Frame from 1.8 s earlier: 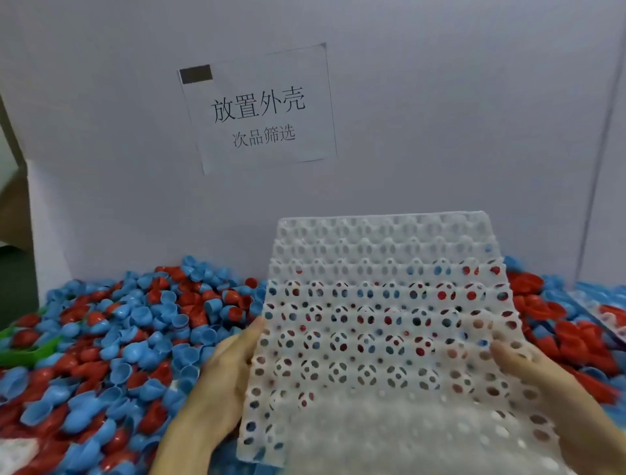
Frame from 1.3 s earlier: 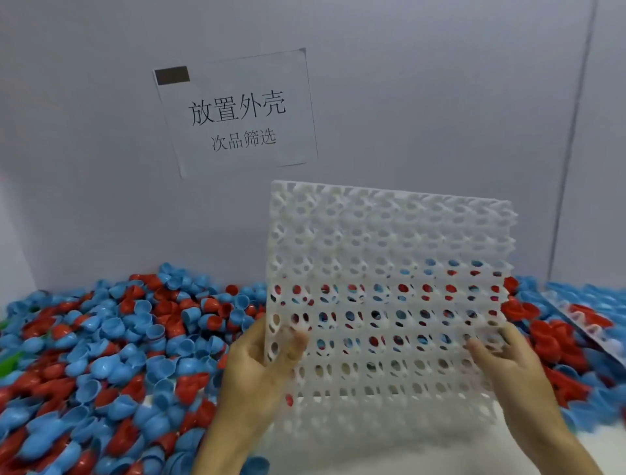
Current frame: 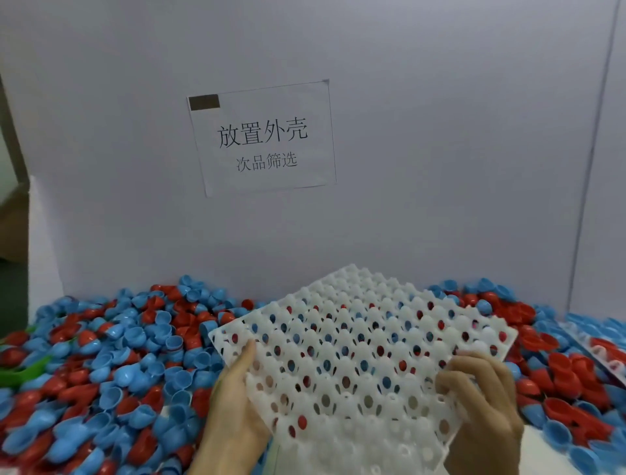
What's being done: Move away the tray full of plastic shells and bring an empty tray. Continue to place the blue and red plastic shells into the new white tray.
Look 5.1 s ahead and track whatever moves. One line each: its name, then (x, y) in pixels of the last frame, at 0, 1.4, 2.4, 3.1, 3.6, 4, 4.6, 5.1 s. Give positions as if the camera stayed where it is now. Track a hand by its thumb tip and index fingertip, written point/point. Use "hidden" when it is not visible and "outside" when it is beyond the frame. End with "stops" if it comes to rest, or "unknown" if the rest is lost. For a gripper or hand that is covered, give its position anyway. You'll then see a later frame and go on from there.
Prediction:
white perforated plastic tray: (360, 367) outside outside outside outside (381, 455) stops
left hand: (239, 356)/(265, 342) (349, 411)/(336, 399) (333, 382)/(304, 373) outside/(408, 419) outside/(411, 427) (425, 459)/(401, 410) (248, 366)/(253, 334) (292, 327)/(262, 298)
right hand: (443, 373)/(438, 391) (517, 409)/(524, 414) (445, 407)/(451, 381) (438, 404)/(435, 377) (440, 409)/(449, 396) (437, 413)/(437, 393) (433, 414)/(434, 395) (430, 411)/(432, 393)

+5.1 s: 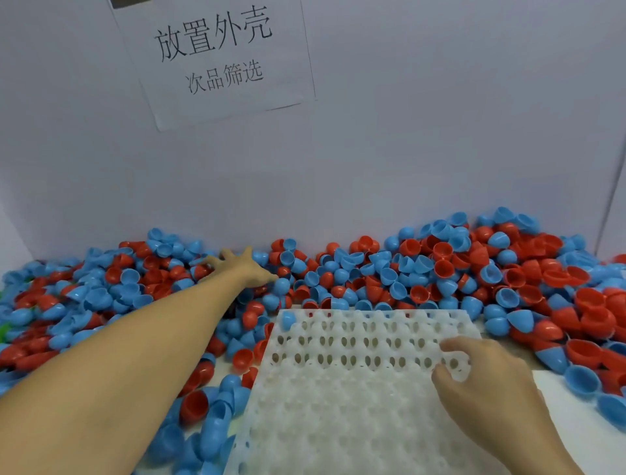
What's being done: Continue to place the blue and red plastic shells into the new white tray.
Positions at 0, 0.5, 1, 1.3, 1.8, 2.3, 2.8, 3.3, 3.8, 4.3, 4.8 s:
handful of red and blue shells: hidden (242, 268) (222, 252) (227, 240) (255, 327) (277, 320) (267, 331) (226, 333) (185, 312) hidden hidden
blue hinged plastic shell: hidden hidden hidden hidden hidden (318, 303) (324, 337) (332, 339) (339, 328) (344, 330) (344, 330)
red hinged plastic shell: hidden hidden hidden hidden hidden hidden hidden (293, 420) (293, 420) (293, 420) (250, 325)
left hand: (279, 277)/(245, 248) (268, 289)/(239, 254) (243, 240)/(228, 240) (235, 217)/(229, 230) (243, 291)/(237, 312) (274, 290)/(286, 285) (278, 307)/(264, 281) (214, 295)/(214, 300) (228, 291)/(181, 282) (302, 343)/(289, 339) (259, 310)/(260, 306)
right hand: (430, 363)/(433, 341) (431, 362)/(433, 341) (435, 359)/(437, 335) (436, 354)/(440, 333) (429, 365)/(431, 341) (333, 278)/(329, 274) (328, 349)/(320, 335) (329, 340)/(328, 337) (347, 332)/(350, 347) (350, 330)/(353, 346) (350, 329)/(354, 343)

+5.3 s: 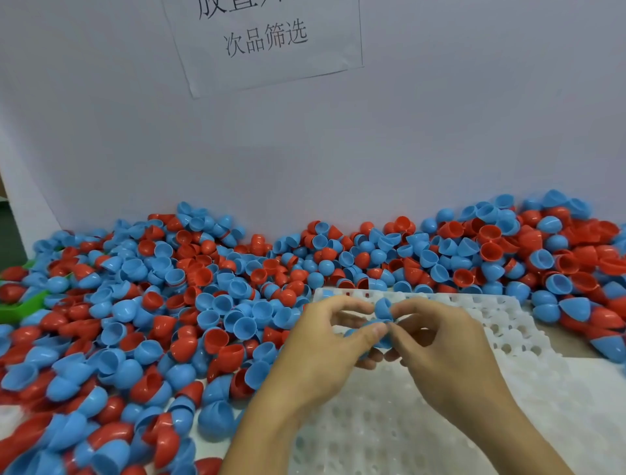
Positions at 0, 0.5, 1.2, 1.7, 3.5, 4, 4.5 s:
blue hinged plastic shell: (382, 321) (385, 317) (307, 451) outside outside stops
blue hinged plastic shell: (356, 336) (300, 299) (279, 315) hidden hidden hidden outside
left hand: (380, 321)/(379, 307) (298, 295)/(309, 281) (273, 308)/(286, 297) (278, 299)/(290, 291) unknown
right hand: (381, 323)/(378, 315) (386, 315)/(375, 311) (291, 441)/(312, 449) outside unknown

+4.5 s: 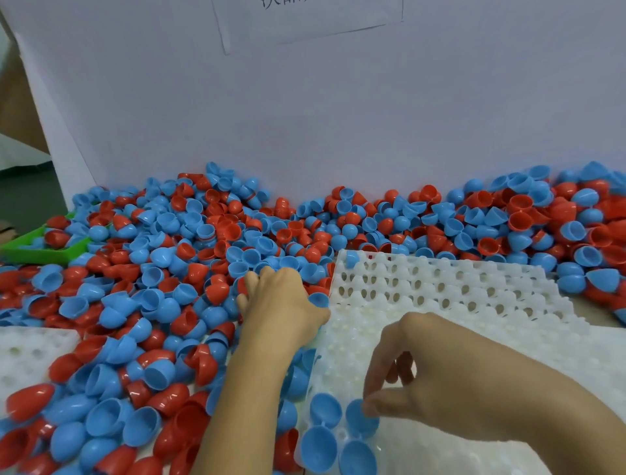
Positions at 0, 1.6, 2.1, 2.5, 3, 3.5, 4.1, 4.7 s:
blue hinged plastic shell: hidden (417, 362) (406, 403) (401, 425) stops

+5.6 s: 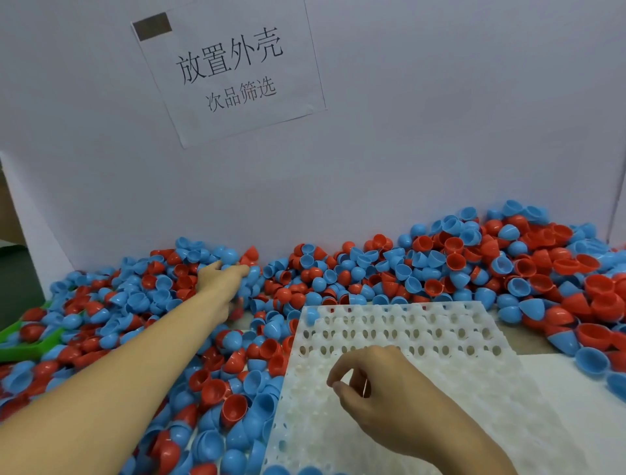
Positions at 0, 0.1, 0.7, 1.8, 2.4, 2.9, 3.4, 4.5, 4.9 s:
handful of mostly blue shells: (241, 274) (239, 267) (279, 309) (275, 312) (255, 313) (259, 311) (272, 310) (261, 312) (262, 313)
red hinged plastic shell: hidden hidden (330, 328) (337, 310) (310, 329) (310, 325) (335, 324) (318, 324) (336, 322)
red hinged plastic shell: (248, 258) (241, 244) (266, 281) (264, 283) (236, 292) (243, 291) (259, 286) (248, 290) (249, 290)
left hand: (247, 270)/(243, 265) (244, 259)/(236, 254) (284, 306)/(293, 297) (281, 307)/(285, 293) (270, 306)/(270, 299) (273, 307)/(276, 296) (282, 308)/(289, 293) (272, 311)/(278, 303) (271, 311)/(279, 298)
right hand: (331, 375)/(321, 376) (330, 374)/(320, 377) (346, 329)/(342, 314) (342, 313)/(343, 300) (304, 351)/(301, 330) (317, 336)/(302, 324) (326, 322)/(324, 327) (298, 338)/(302, 345) (296, 338)/(330, 354)

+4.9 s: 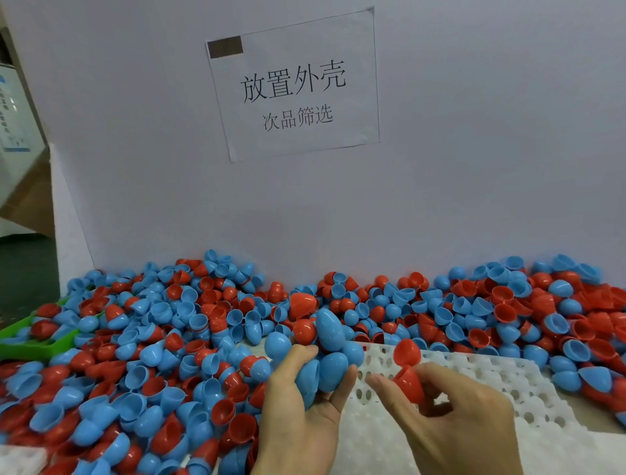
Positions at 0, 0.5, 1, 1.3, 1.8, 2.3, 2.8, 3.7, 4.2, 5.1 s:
handful of mostly blue shells: (315, 346) (316, 343) (316, 344) (319, 346) (306, 348) (333, 350) (385, 375) (333, 376) (322, 374) (303, 379)
red hinged plastic shell: (408, 369) (420, 361) (408, 366) (428, 432) (86, 190) hidden hidden hidden hidden hidden
red hinged plastic shell: (303, 318) (304, 318) (305, 318) (309, 319) (305, 323) (330, 322) (418, 355) (423, 372) (442, 409) (355, 428)
left hand: (328, 345)/(333, 331) (328, 346)/(325, 328) (326, 342)/(326, 331) (327, 344)/(328, 331) (316, 345)/(309, 327) (339, 353)/(333, 334) (406, 394)/(419, 365) (344, 363)/(347, 353) (333, 359)/(337, 353) (329, 361)/(325, 354)
right hand: (367, 383)/(392, 406) (364, 375)/(409, 399) (363, 382)/(389, 358) (413, 410)/(406, 394) (268, 369)/(286, 244) (370, 393)/(362, 366) (407, 344)/(408, 331) (420, 347)/(420, 383) (434, 384)/(420, 392) (361, 437)/(342, 407)

